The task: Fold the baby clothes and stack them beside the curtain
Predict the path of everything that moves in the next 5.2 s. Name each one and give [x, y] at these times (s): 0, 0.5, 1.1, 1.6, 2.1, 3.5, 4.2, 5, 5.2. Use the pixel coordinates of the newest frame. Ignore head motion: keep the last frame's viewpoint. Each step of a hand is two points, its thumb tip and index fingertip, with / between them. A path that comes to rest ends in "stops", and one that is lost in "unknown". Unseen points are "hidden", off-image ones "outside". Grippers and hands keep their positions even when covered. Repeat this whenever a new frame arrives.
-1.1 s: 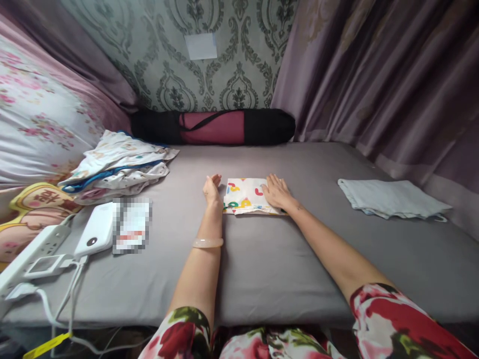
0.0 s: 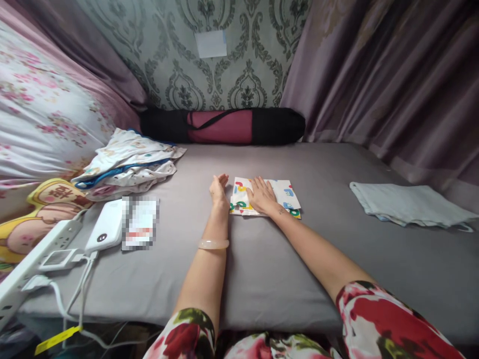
folded white baby garment with colorful print: [266, 197] [266, 197] [266, 197] [266, 197] [266, 199] [345, 194] [432, 192] [419, 198] [422, 199]
left hand: [214, 177]/[225, 175] [214, 176]/[225, 175] [212, 176]/[224, 176] [232, 185]/[231, 185] [241, 193]/[233, 197] [322, 176]/[316, 171] [392, 200]/[383, 183] [395, 209]/[384, 196] [386, 207]/[381, 201]
right hand: [248, 189]/[252, 180] [238, 189]/[242, 180] [228, 193]/[235, 182] [258, 186]/[256, 177] [293, 193]/[293, 198] [355, 197]/[346, 189] [463, 195]/[441, 179] [441, 204]/[428, 194] [436, 206]/[427, 196]

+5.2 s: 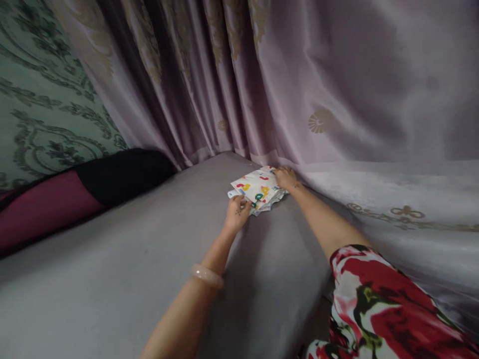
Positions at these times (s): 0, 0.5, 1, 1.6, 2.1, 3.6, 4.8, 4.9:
left hand: [251, 202]/[248, 197] [196, 238]/[195, 228] [191, 241]/[191, 230] [191, 242]/[192, 231] [190, 241]/[192, 230] [69, 272]/[72, 266] unknown
right hand: [277, 178]/[272, 172] [260, 169]/[263, 168] [261, 171]/[262, 172] [249, 182]/[251, 177] [232, 188]/[234, 181] [161, 239]/[170, 225] stops

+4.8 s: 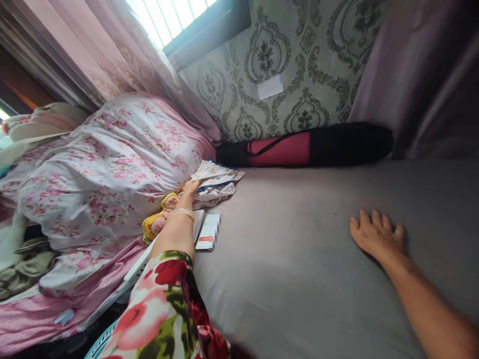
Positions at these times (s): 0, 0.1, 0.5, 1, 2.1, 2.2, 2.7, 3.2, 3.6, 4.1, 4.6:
white lion-print baby shirt: [211, 170] [211, 170] [211, 172] [248, 184] [309, 213] [319, 215] [350, 211] [337, 235] [331, 235] [333, 236] [341, 231]
right hand: [356, 219]/[362, 212] [355, 219]/[362, 213] [356, 219]/[361, 214] [356, 220]/[361, 214] [345, 209]/[340, 210] [356, 203]/[349, 205] [391, 200]/[378, 193] [372, 241]/[367, 237] [345, 221]/[334, 209] [347, 217]/[337, 214] [367, 201]/[352, 196]

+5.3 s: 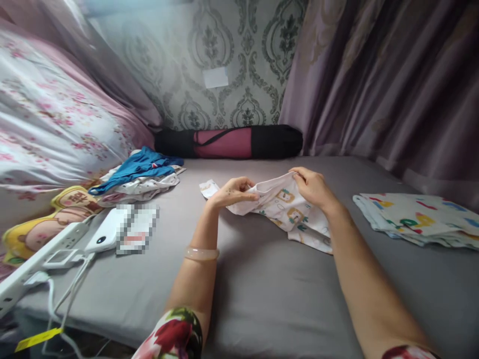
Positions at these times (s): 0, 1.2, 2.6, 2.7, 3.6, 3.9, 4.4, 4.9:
white lion-print baby shirt: [273, 204] [271, 199] [279, 143] [281, 152] [280, 149] [272, 165] [271, 152] [273, 199]
left hand: [260, 198]/[256, 192] [243, 170]/[242, 174] [238, 112]/[234, 122] [243, 121]/[238, 126] [241, 108]/[240, 115] [239, 112]/[239, 120] [222, 108]/[220, 111] [190, 106]/[184, 103]
right hand: [295, 175]/[287, 172] [295, 176]/[294, 182] [336, 115]/[317, 132] [330, 115]/[316, 128] [323, 106]/[316, 118] [312, 111]/[310, 119] [329, 116]/[326, 116] [366, 105]/[349, 111]

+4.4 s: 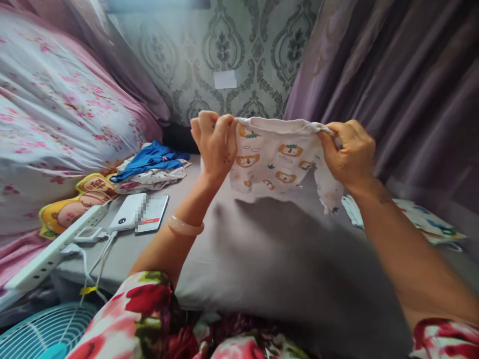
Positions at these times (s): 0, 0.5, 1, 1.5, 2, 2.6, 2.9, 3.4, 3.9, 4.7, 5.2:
white lion-print baby shirt: [274, 160] [274, 196] [262, 233] [261, 227] [261, 211] [262, 209] [262, 208] [262, 205] [260, 200] stops
left hand: [239, 124]/[236, 124] [221, 127]/[214, 122] [240, 185]/[239, 188] [240, 183]/[239, 186] [240, 176]/[239, 178] [246, 176]/[244, 177] [246, 176]/[245, 176] [236, 171]/[230, 179] [220, 181]/[219, 185] [198, 175]/[193, 176] [188, 181]/[182, 180]
right hand: [321, 136]/[320, 134] [338, 139]/[332, 137] [284, 193]/[283, 194] [280, 189]/[279, 192] [277, 180]/[277, 184] [270, 178]/[269, 178] [270, 178]/[269, 178] [270, 177]/[268, 176] [239, 181]/[239, 178] [234, 182]/[237, 177] [232, 183]/[236, 177]

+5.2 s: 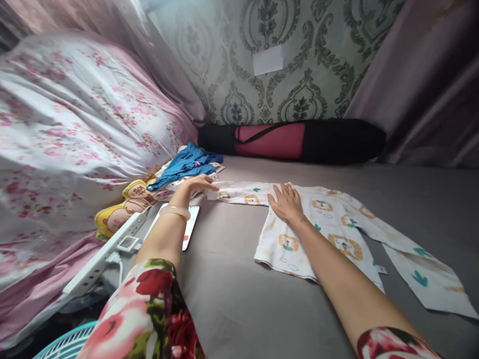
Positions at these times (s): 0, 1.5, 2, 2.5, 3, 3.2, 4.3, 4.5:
white lion-print baby shirt: [316, 231] [315, 231] [315, 231] [305, 222] [298, 215] [300, 217] [309, 236] [311, 235]
left hand: [218, 191]/[212, 189] [242, 195]/[234, 189] [211, 198]/[208, 196] [216, 192]/[216, 194] [223, 199]/[217, 196] [222, 198]/[216, 197] [234, 198]/[230, 191] [234, 198]/[230, 191]
right hand: [269, 196]/[274, 187] [271, 195]/[274, 187] [268, 193]/[269, 184] [231, 186]/[229, 188] [221, 183]/[223, 183] [222, 184]/[222, 185] [302, 192]/[294, 194] [351, 198]/[340, 199]

